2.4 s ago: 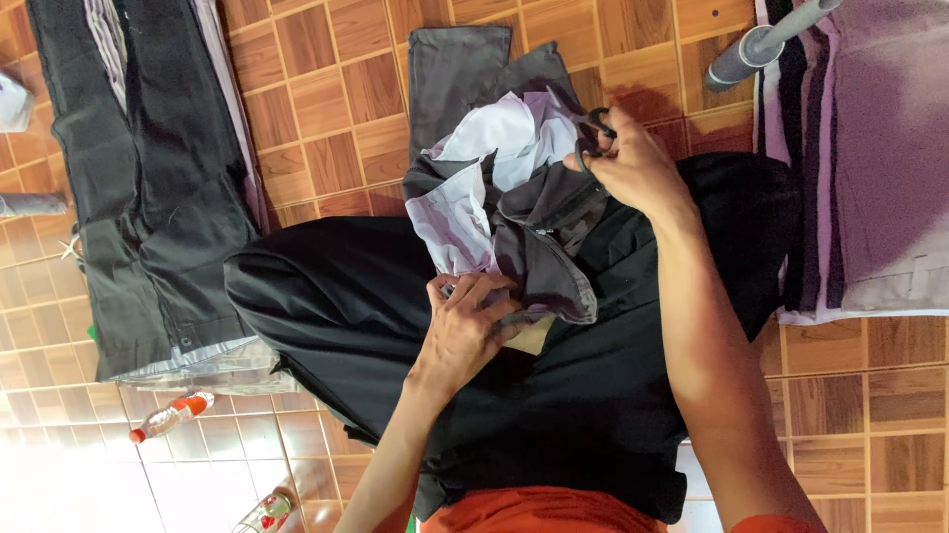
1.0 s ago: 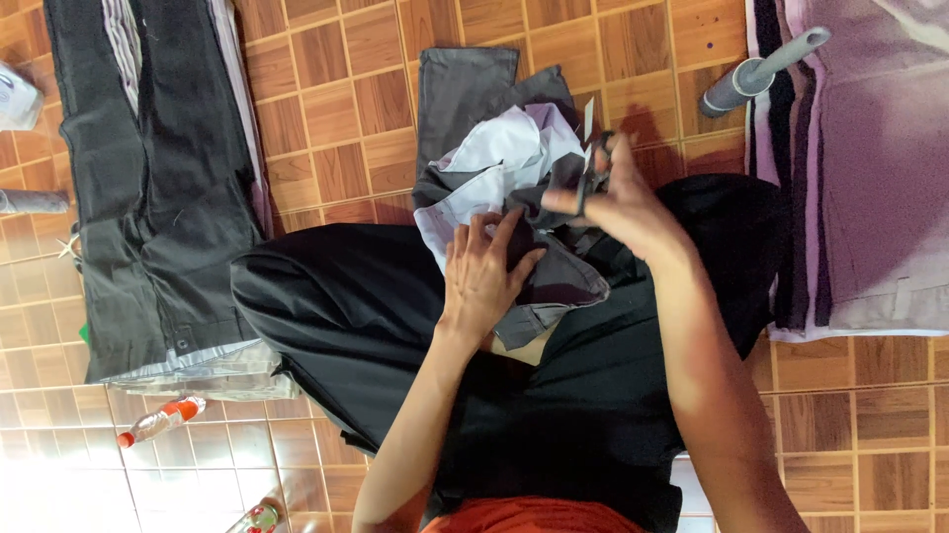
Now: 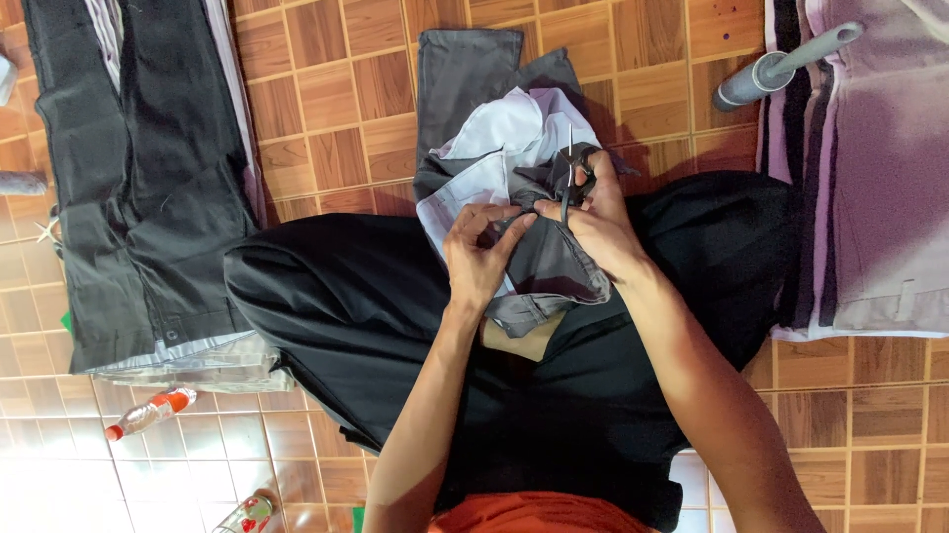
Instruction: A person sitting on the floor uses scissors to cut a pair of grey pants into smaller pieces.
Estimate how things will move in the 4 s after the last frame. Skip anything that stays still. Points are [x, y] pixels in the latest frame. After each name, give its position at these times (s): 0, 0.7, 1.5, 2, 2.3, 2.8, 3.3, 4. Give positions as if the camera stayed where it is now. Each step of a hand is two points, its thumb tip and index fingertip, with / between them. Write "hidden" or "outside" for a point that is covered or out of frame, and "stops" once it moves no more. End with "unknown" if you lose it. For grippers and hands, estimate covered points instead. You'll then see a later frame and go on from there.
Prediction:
black-handled scissors: [569, 178] [569, 180] [561, 191] [533, 269] [536, 262] [535, 258] [553, 271] [648, 146]
left hand: [530, 219]/[516, 209] [504, 207]/[509, 213] [502, 212]/[511, 218] [505, 213]/[520, 217] [510, 216]/[522, 221] [508, 217]/[520, 224] [441, 220]/[451, 230] [386, 513]/[387, 507]
right hand: [534, 197]/[575, 175] [534, 198]/[574, 176] [547, 212]/[585, 200] [523, 273]/[547, 316] [525, 269]/[549, 311] [523, 266]/[549, 302] [535, 271]/[565, 310] [634, 156]/[643, 195]

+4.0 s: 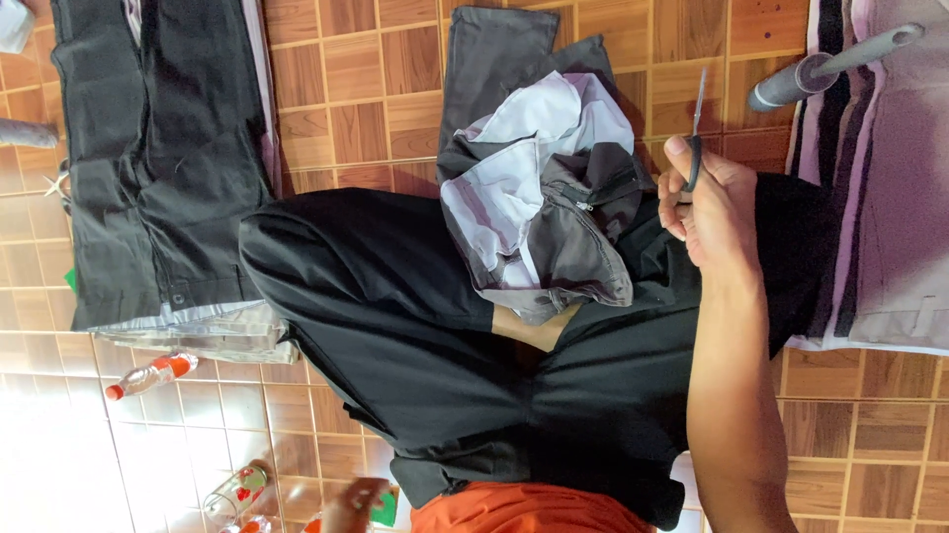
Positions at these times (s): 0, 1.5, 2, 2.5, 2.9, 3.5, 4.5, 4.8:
black-handled scissors: [695, 136] [581, 278] [604, 247] [604, 253] [597, 244] [589, 241] [560, 326] [558, 320]
left hand: [384, 490]/[385, 485] [530, 302]/[527, 274] [546, 298]/[534, 280] [552, 297]/[541, 275] [542, 289]/[548, 281] [540, 278]/[545, 273] [532, 269]/[537, 263] [539, 267]/[540, 267]
right hand: [680, 145]/[685, 186] [577, 297]/[577, 275] [569, 267]/[596, 259] [555, 274]/[592, 264] [552, 275]/[586, 258] [551, 275]/[578, 254] [554, 340]/[566, 381] [555, 324]/[564, 373]

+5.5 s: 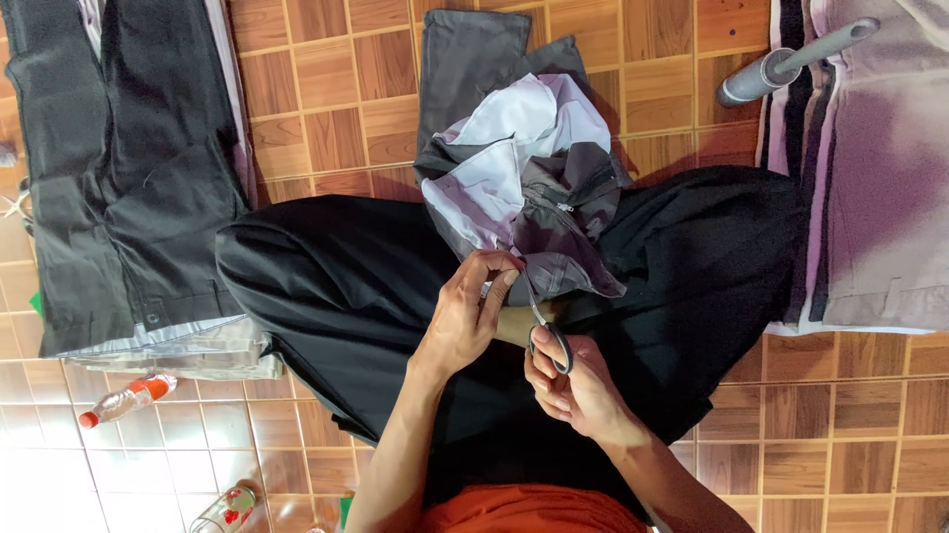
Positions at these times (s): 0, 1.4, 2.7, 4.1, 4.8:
black-handled scissors: [540, 321] [621, 264] [562, 268] [561, 335] [552, 334]
left hand: [516, 270]/[518, 269] [413, 528]/[414, 508] [521, 307]/[534, 300] [525, 278]/[525, 277] [519, 287]/[519, 277]
right hand: [541, 325]/[555, 373] [599, 284]/[603, 308] [535, 289]/[563, 274] [554, 343]/[570, 385] [566, 341]/[570, 389]

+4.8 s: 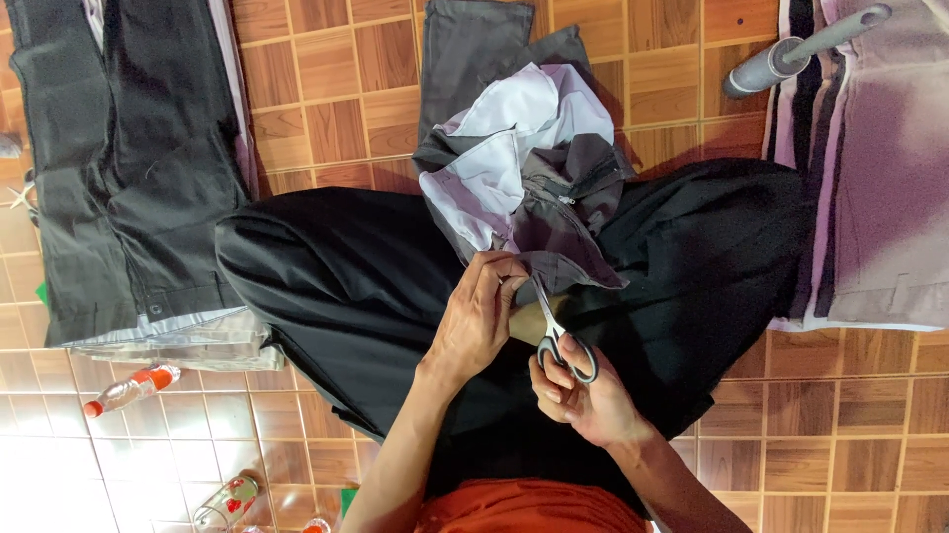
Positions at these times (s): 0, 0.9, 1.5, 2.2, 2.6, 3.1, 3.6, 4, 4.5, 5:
grey pants with white pocket lining: [517, 154] [519, 155] [520, 156] [513, 164] [513, 164] [513, 164] [517, 155] [516, 167] [513, 172] [513, 178]
black-handled scissors: [555, 330] [539, 330] [538, 328] [653, 180] [650, 194] [622, 260] [641, 256] [593, 148] [644, 129] [480, 93]
left hand: [521, 282]/[521, 272] [513, 274]/[517, 270] [502, 275]/[510, 269] [361, 477]/[373, 475] [420, 530]/[416, 497] [309, 452]/[307, 431] [578, 275]/[565, 263] [449, 216]/[460, 202] [418, 214]/[430, 210] [408, 237]/[422, 227]
right hand: [569, 337]/[572, 385] [548, 341]/[548, 373] [539, 343]/[551, 379] [635, 196]/[634, 230] [630, 212]/[628, 236] [621, 284]/[637, 264] [598, 256]/[612, 239] [590, 179]/[619, 157] [598, 134]/[643, 119] [506, 141]/[488, 61]

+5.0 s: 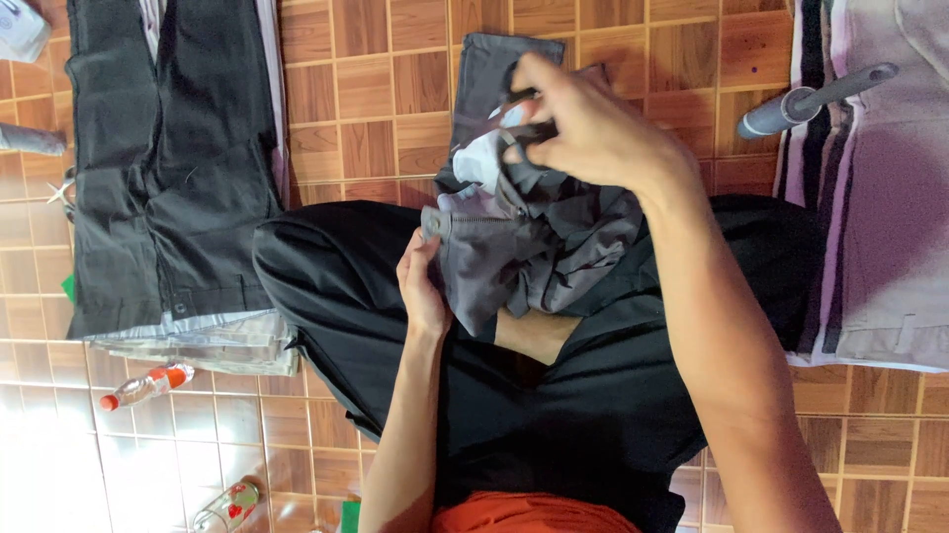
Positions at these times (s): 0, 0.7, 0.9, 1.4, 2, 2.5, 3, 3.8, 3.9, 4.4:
grey pants with white pocket lining: [534, 195] [522, 184] [526, 183] [533, 190] [536, 187] [542, 185] [556, 180] stops
black-handled scissors: [512, 116] [525, 112] [580, 115] [575, 124] [607, 156] [598, 165] [591, 174] [594, 159] stops
left hand: [433, 245]/[446, 237] [524, 228]/[499, 187] [530, 237]/[523, 202] [547, 241]/[555, 234] [518, 224]/[524, 235] [528, 219]/[514, 217] [570, 221]/[533, 208] [539, 207]/[535, 213] [552, 215]/[533, 211] [549, 207]/[540, 207]
right hand: [532, 160]/[521, 88] [533, 164]/[523, 97] [577, 169]/[560, 111] [545, 177]/[568, 124] [561, 197]/[594, 168] [556, 195]/[588, 169] [549, 194]/[583, 176] stops

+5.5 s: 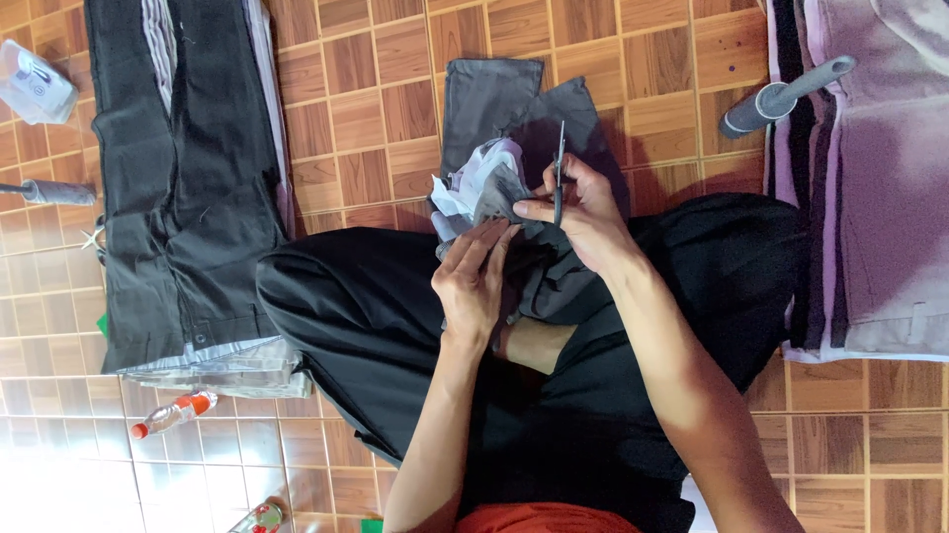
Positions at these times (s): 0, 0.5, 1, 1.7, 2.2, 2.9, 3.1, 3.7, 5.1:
black-handled scissors: [559, 176] [559, 176] [553, 175] [552, 265] [553, 261] [541, 184] [550, 184] [556, 192] [546, 269]
left hand: [514, 232]/[509, 228] [500, 224]/[502, 226] [496, 224]/[502, 226] [495, 231]/[500, 231] [497, 231]/[502, 231] [495, 218]/[499, 219] [495, 216]/[500, 218] [518, 222]/[508, 217] [497, 223]/[506, 225]
right hand: [521, 206]/[553, 189] [519, 205]/[551, 188] [517, 197]/[549, 184] [539, 292]/[579, 300] [540, 287]/[581, 294] [513, 210]/[550, 194] [520, 205]/[551, 185] [517, 205]/[551, 194] [530, 290]/[569, 308]

